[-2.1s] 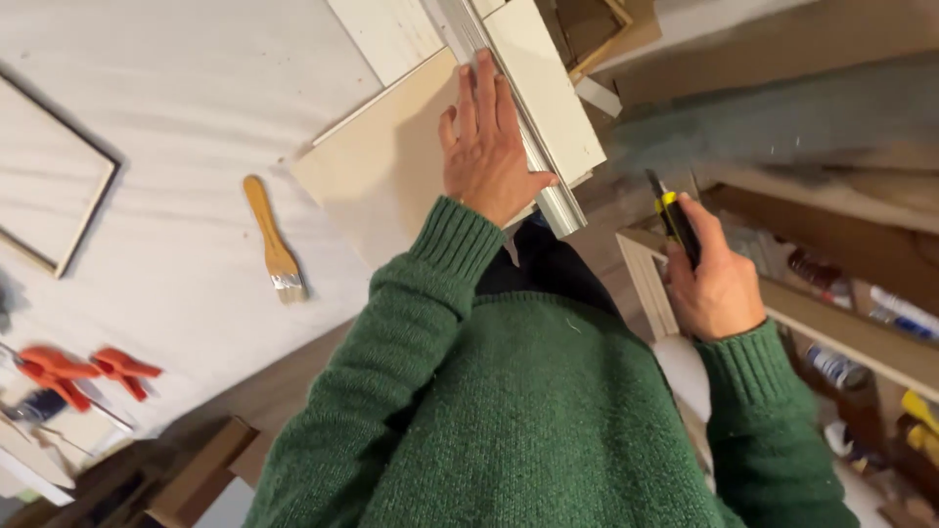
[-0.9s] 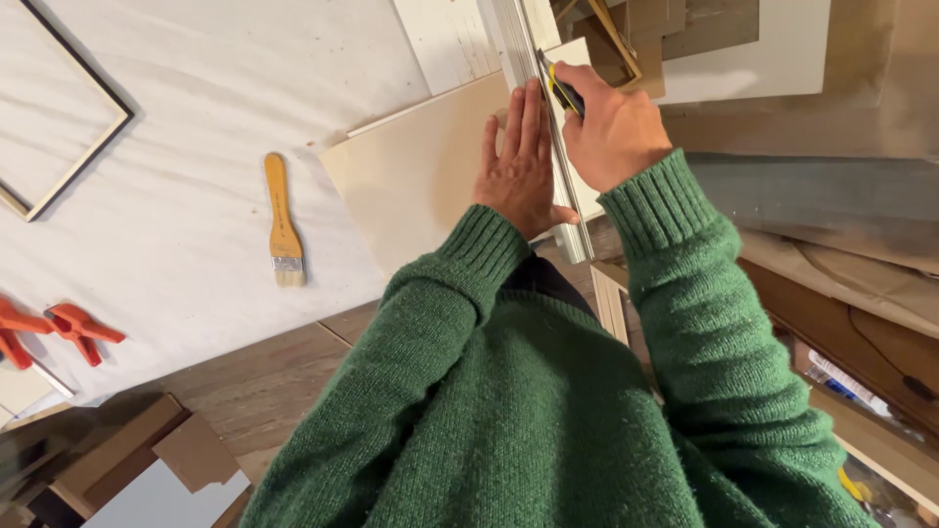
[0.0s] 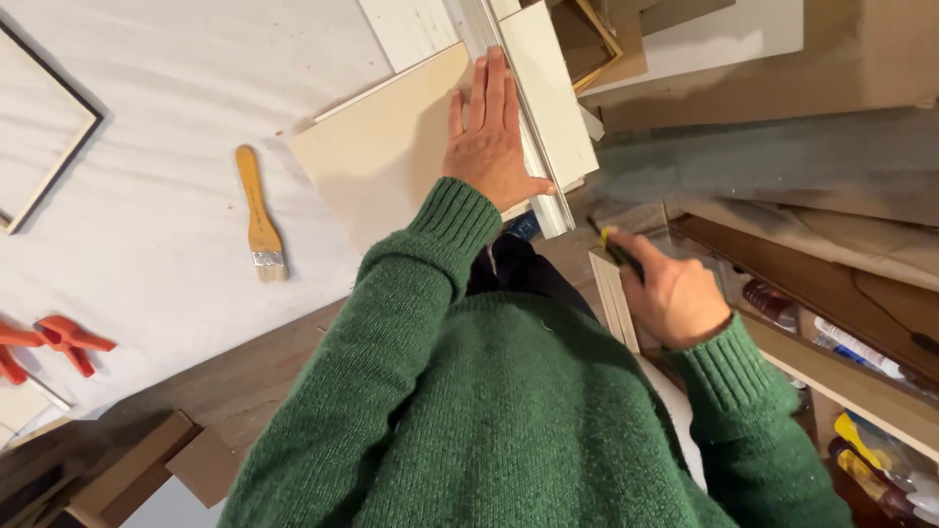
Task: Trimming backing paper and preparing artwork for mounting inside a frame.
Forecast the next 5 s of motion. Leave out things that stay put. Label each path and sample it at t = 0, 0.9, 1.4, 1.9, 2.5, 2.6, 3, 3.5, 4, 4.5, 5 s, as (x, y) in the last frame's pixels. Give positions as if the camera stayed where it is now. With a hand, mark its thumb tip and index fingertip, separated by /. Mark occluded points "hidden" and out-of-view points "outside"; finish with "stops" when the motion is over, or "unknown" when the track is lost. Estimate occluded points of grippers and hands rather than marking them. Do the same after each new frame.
yellow and black utility knife: (618, 251) (524, 59) (574, 178) (596, 185) (528, 58) (530, 57) (570, 154) (630, 222) (550, 61) (551, 84) (632, 248)
long metal ruler: (514, 103) (501, 87) (514, 100) (508, 98) (504, 89) (506, 91) (514, 95) (509, 88) (514, 91) stops
right hand: (624, 270)/(613, 228) (537, 85)/(523, 36) (584, 194)/(568, 157) (598, 199)/(590, 154) (536, 78)/(526, 29) (537, 77)/(526, 30) (578, 171)/(565, 134) (631, 238)/(623, 198) (554, 83)/(546, 34) (561, 113)/(546, 69) (639, 264)/(628, 224)

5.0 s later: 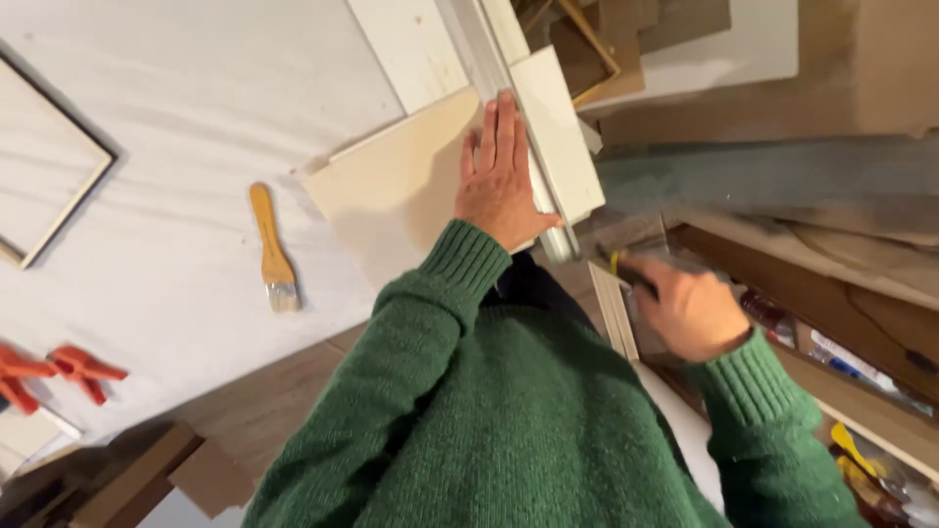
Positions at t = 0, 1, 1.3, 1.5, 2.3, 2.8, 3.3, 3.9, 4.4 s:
yellow and black utility knife: (627, 271) (543, 116) (591, 239) (636, 270) (537, 85) (616, 264) (607, 225) (522, 267) (620, 159)
long metal ruler: (514, 120) (513, 122) (511, 121) (516, 122) (514, 120) (521, 110) (512, 122) (335, 119) (221, 32)
cream backing paper sheet: (418, 191) (418, 191) (418, 191) (418, 191) (418, 191) (418, 191) (418, 191) (418, 191) (435, 211)
left hand: (560, 226)/(506, 111) (561, 224)/(507, 106) (567, 221)/(507, 108) (558, 221)/(508, 110) (558, 224)/(509, 105) (564, 220)/(510, 105) (531, 215)/(469, 122) (326, 195)/(316, 163) (301, 201)/(281, 164)
right hand: (634, 287)/(622, 248) (557, 134)/(544, 96) (601, 254)/(589, 217) (639, 292)/(623, 249) (541, 108)/(531, 67) (618, 282)/(607, 242) (579, 247)/(603, 240) (501, 297)/(511, 280) (583, 176)/(602, 175)

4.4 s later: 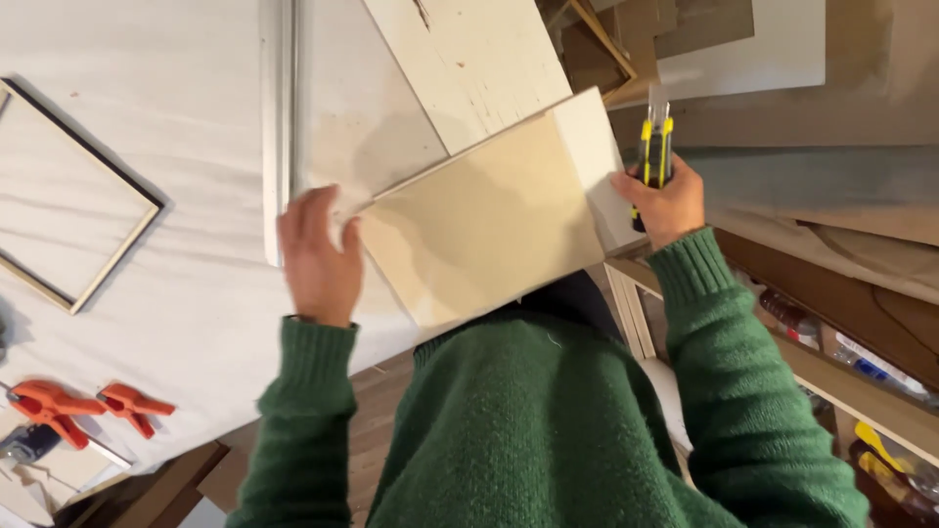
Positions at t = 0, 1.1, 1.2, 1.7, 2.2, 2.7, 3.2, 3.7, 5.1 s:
yellow and black utility knife: (654, 157) (675, 75) (663, 81) (684, 75) (727, 76) (699, 94) (704, 87) (702, 107) (763, 170)
cream backing paper sheet: (481, 223) (568, 137) (579, 129) (601, 120) (584, 140) (608, 125) (595, 133) (599, 138) (593, 146)
white board strip: (602, 169) (711, 58) (716, 55) (817, 13) stops
left hand: (350, 221)/(331, 187) (580, 149)/(576, 116) (581, 147)/(579, 115) (613, 60)/(605, 34) outside outside/(641, 2) (663, 4)/(636, 9) outside/(639, 3) outside/(632, 5)
right hand: (617, 175)/(636, 173) (647, 96)/(648, 95) (640, 97)/(640, 94) (673, 82)/(651, 91) (719, 101)/(740, 49) (702, 116)/(701, 62) (710, 104)/(701, 62) (711, 116)/(699, 89) (769, 170)/(775, 167)

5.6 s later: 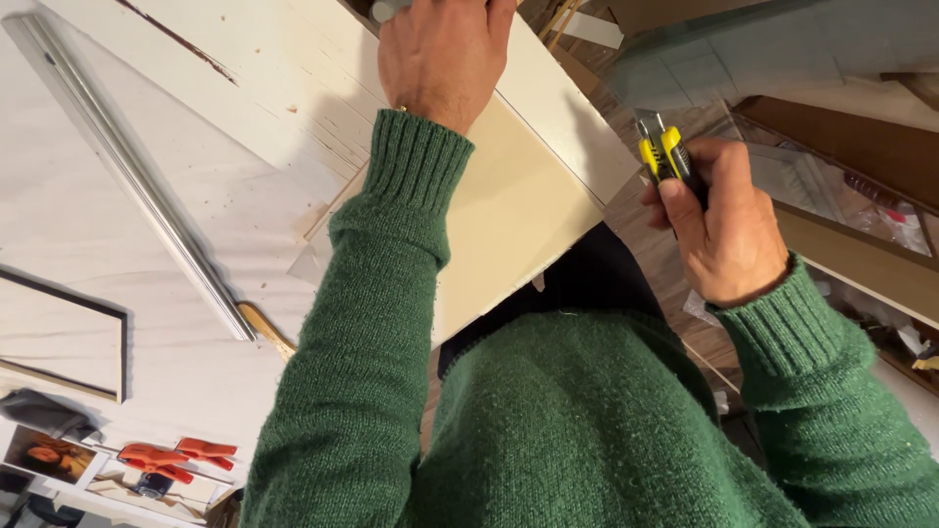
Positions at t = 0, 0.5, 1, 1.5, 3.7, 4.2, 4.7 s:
yellow and black utility knife: (668, 164) (645, 157) (583, 144) (580, 143) (649, 67) (604, 69) (777, 40)
cream backing paper sheet: (462, 213) (463, 210) (460, 210) (460, 211) hidden hidden (433, 229)
white board strip: (558, 114) (558, 114) (558, 114) (558, 114) (521, 71) (532, 91) (635, 91)
right hand: (668, 182)/(686, 163) (644, 184)/(659, 137) (599, 170)/(580, 119) (598, 161)/(578, 123) (604, 61)/(591, 73) (572, 53)/(535, 38) (772, 12)/(726, 7)

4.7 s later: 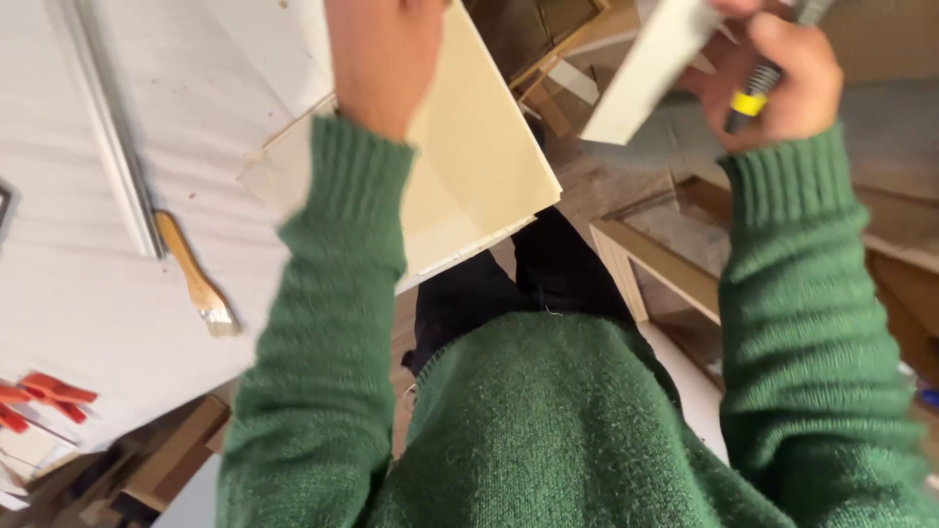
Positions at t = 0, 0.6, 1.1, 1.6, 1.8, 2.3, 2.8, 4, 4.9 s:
yellow and black utility knife: (772, 62) (340, 455) (195, 417) (131, 330) (99, 311) (102, 329) (123, 354) (76, 316) (4, 325)
cream backing paper sheet: (418, 154) (397, 309) (397, 309) (397, 309) (397, 309) (397, 309) (397, 309) (374, 88) outside
white board strip: (648, 66) (431, 312) (255, 399) (399, 407) (408, 395) (195, 309) (256, 319) hidden hidden
left hand: (473, 20)/outside (402, 378)/(406, 349) (273, 455)/(268, 443) (399, 425)/(402, 418) (400, 408)/(405, 404) (198, 309)/(210, 304) (326, 327)/(344, 339) (118, 313)/(107, 315) (156, 200)/(154, 187)
right hand: (775, 33)/(737, 22) (472, 354)/(435, 309) (295, 350)/(303, 347) (217, 264)/(230, 261) (191, 246)/(203, 243) (203, 265)/(216, 266) (228, 283)/(239, 276) (425, 13)/outside (371, 89)/(375, 80)

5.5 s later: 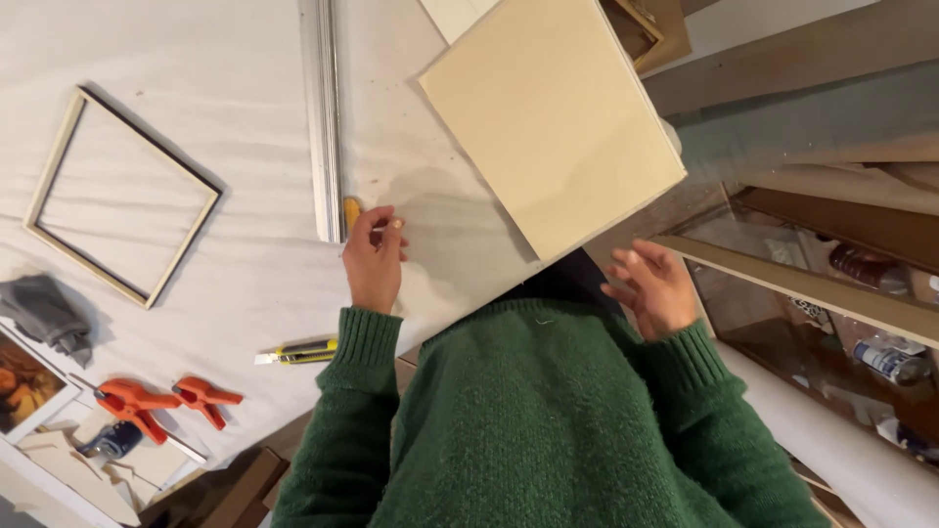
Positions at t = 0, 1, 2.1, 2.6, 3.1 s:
cream backing paper sheet: (552, 120) (594, 146) (653, 297) (661, 360) (267, 241)
left hand: (397, 218)/(394, 209) (498, 121)/(491, 110) (582, 382)/(604, 378) (575, 418)/(603, 418) (250, 309)/(231, 282)
right hand: (638, 254)/(637, 243) (630, 275)/(622, 269) (666, 257)/(668, 229) (666, 333)/(674, 307) (479, 271)/(459, 256)

